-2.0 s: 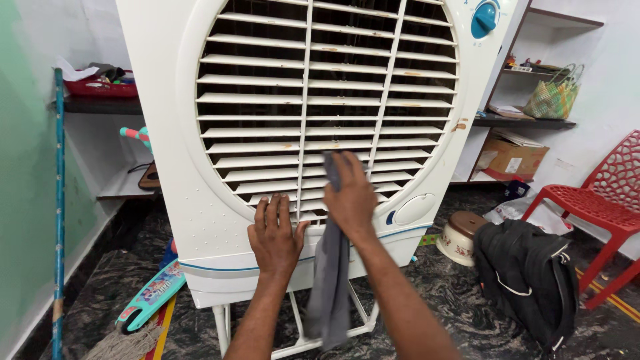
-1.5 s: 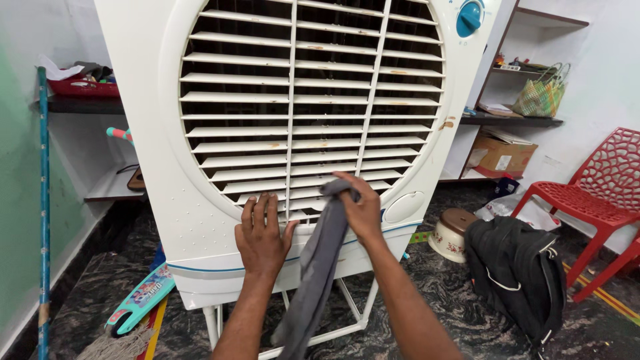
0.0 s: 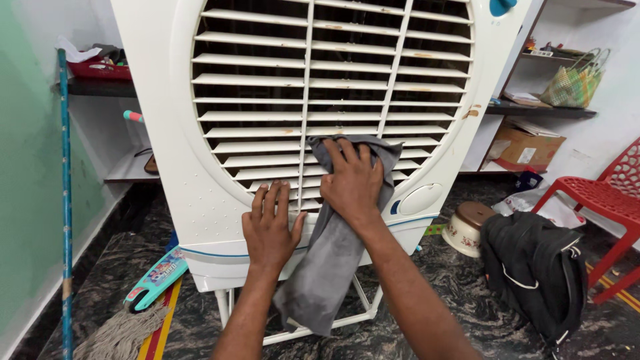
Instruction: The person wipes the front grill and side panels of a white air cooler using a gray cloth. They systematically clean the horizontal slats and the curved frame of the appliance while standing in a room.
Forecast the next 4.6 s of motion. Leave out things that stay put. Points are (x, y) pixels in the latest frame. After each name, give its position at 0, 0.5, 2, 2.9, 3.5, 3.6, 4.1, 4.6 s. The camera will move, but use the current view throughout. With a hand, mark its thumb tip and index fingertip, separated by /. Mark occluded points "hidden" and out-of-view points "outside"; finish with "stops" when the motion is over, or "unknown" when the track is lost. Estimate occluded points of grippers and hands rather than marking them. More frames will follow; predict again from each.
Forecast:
gray cloth: (332, 240) (351, 222) (311, 244) (438, 244) (411, 258) (412, 259) (403, 257) (408, 267)
left hand: (303, 213)/(286, 184) (298, 228)/(286, 184) (298, 232)/(284, 187) (341, 188)/(346, 203) (335, 191)/(336, 203) (335, 191)/(337, 201) (336, 192)/(336, 205) (335, 200)/(323, 196)
right hand: (331, 176)/(328, 140) (352, 160)/(349, 144) (325, 197)/(301, 169) (460, 212)/(467, 186) (448, 210)/(445, 194) (443, 207)/(438, 193) (444, 204)/(437, 192) (437, 213)/(429, 201)

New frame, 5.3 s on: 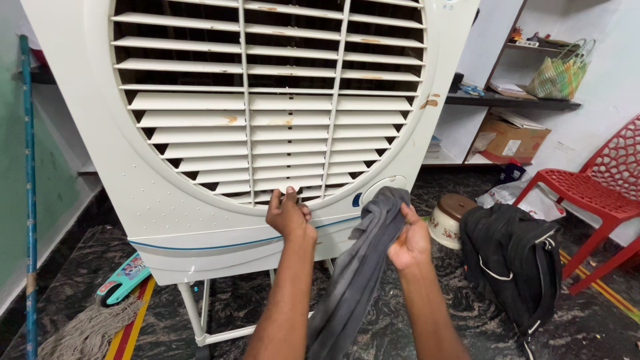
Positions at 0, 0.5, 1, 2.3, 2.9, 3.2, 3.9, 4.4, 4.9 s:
gray cloth: (360, 265) (364, 203) (301, 196) (288, 209) (204, 220) (171, 220) (255, 204) (160, 225) (210, 233)
left hand: (292, 190)/(279, 188) (225, 197)/(221, 189) (156, 168)/(79, 153) (175, 167)/(68, 119) (173, 167)/(72, 126) (162, 164)/(73, 124) (174, 168)/(75, 127) (164, 165)/(77, 127) (172, 169)/(76, 128)
right hand: (405, 204)/(396, 195) (389, 139)/(407, 134) (290, 130)/(296, 103) (278, 149)/(282, 109) (198, 153)/(200, 104) (161, 152)/(144, 104) (240, 157)/(226, 115) (164, 167)/(140, 120) (225, 162)/(207, 121)

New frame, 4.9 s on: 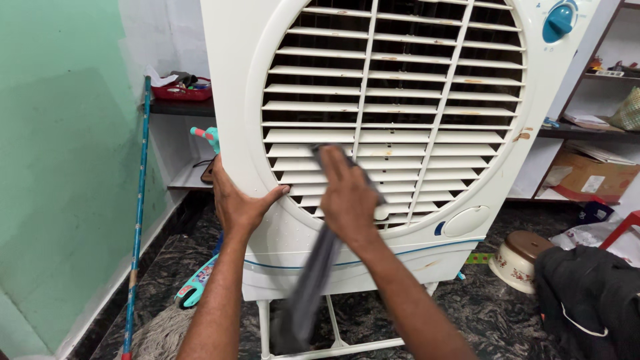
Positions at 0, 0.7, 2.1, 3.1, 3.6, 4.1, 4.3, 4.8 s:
gray cloth: (320, 250) (285, 244) (265, 239) (417, 204) (374, 226) (416, 224) (387, 226) (396, 249)
left hand: (287, 190)/(221, 152) (283, 189)/(221, 153) (281, 189)/(222, 155) (331, 204)/(310, 180) (352, 206)/(341, 185) stops
right hand: (336, 186)/(326, 149) (285, 190)/(281, 147) (284, 206)/(270, 168) (380, 171)/(386, 157) (381, 180)/(388, 149) (384, 183)/(387, 149) (362, 183)/(361, 149) (410, 183)/(418, 147)

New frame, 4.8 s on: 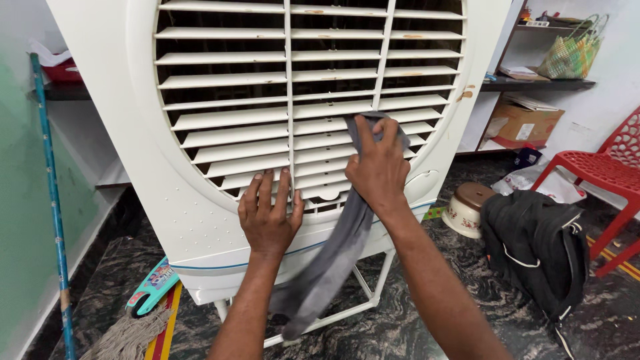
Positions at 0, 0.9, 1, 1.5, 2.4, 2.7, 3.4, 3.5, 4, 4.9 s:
gray cloth: (347, 230) (324, 231) (327, 232) (380, 221) (408, 245) (414, 239) (385, 199) (390, 199) (421, 213) (378, 228)
left hand: (294, 190)/(284, 170) (299, 196)/(289, 174) (298, 200)/(288, 175) (339, 200)/(327, 198) (333, 197)/(310, 195) (327, 195)/(308, 196) (327, 197)/(309, 197) (326, 196)/(310, 195) (329, 196)/(313, 193) (330, 196)/(315, 193)
right hand: (356, 157)/(359, 118) (339, 167)/(344, 117) (354, 160)/(364, 115) (370, 185)/(378, 140) (414, 209)/(421, 171) (428, 198)/(436, 160) (379, 143)/(384, 101) (387, 145)/(385, 103) (424, 152)/(436, 113) (390, 165)/(386, 128)

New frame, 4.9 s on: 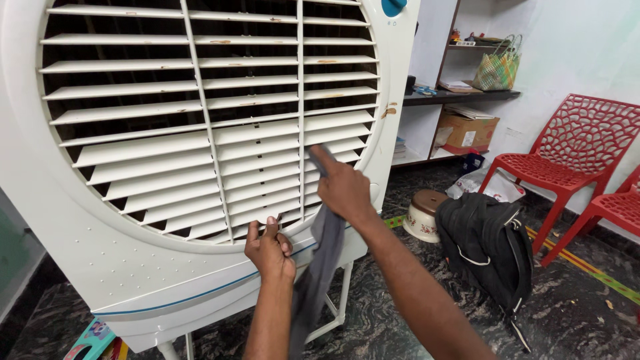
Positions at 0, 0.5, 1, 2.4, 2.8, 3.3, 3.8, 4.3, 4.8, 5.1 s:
gray cloth: (322, 245) (350, 220) (303, 249) (292, 252) (285, 263) (305, 265) (289, 265) (334, 261) (342, 246) (309, 270)
left hand: (272, 218)/(260, 216) (272, 218)/(260, 217) (273, 218)/(255, 218) (272, 221)/(273, 250) (268, 226)/(273, 247) (271, 223)/(270, 255) (272, 244)/(263, 244) (278, 257)/(263, 229) (271, 265)/(264, 227) (276, 265)/(265, 226)
right hand: (328, 181)/(320, 147) (344, 195)/(357, 154) (309, 200)/(308, 160) (295, 217)/(298, 176) (273, 240)/(256, 198) (297, 206)/(295, 171) (300, 220)/(284, 192) (336, 207)/(328, 179) (348, 195)/(361, 168) (314, 205)/(326, 178)

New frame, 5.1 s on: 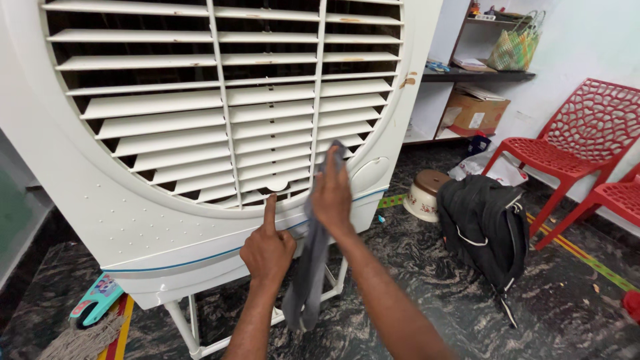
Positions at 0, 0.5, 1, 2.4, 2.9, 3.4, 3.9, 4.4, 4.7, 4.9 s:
gray cloth: (313, 240) (306, 257) (287, 266) (259, 198) (315, 187) (293, 189) (242, 205) (233, 175) (233, 197) (242, 219)
left hand: (280, 233)/(271, 194) (305, 235)/(287, 201) (267, 206)/(273, 206) (229, 218)/(214, 190) (229, 227)/(213, 191) (238, 222)/(215, 190) (225, 230)/(217, 192) (225, 225)/(218, 201) (220, 228)/(216, 206) (215, 233)/(215, 219)
right hand: (320, 176)/(334, 148) (310, 220)/(301, 190) (317, 217)/(311, 201) (221, 131)/(236, 92) (290, 130)/(296, 86) (252, 166)/(276, 115) (218, 179)/(220, 147) (190, 102)/(213, 56) (205, 156)/(225, 121) (225, 181)/(237, 151)

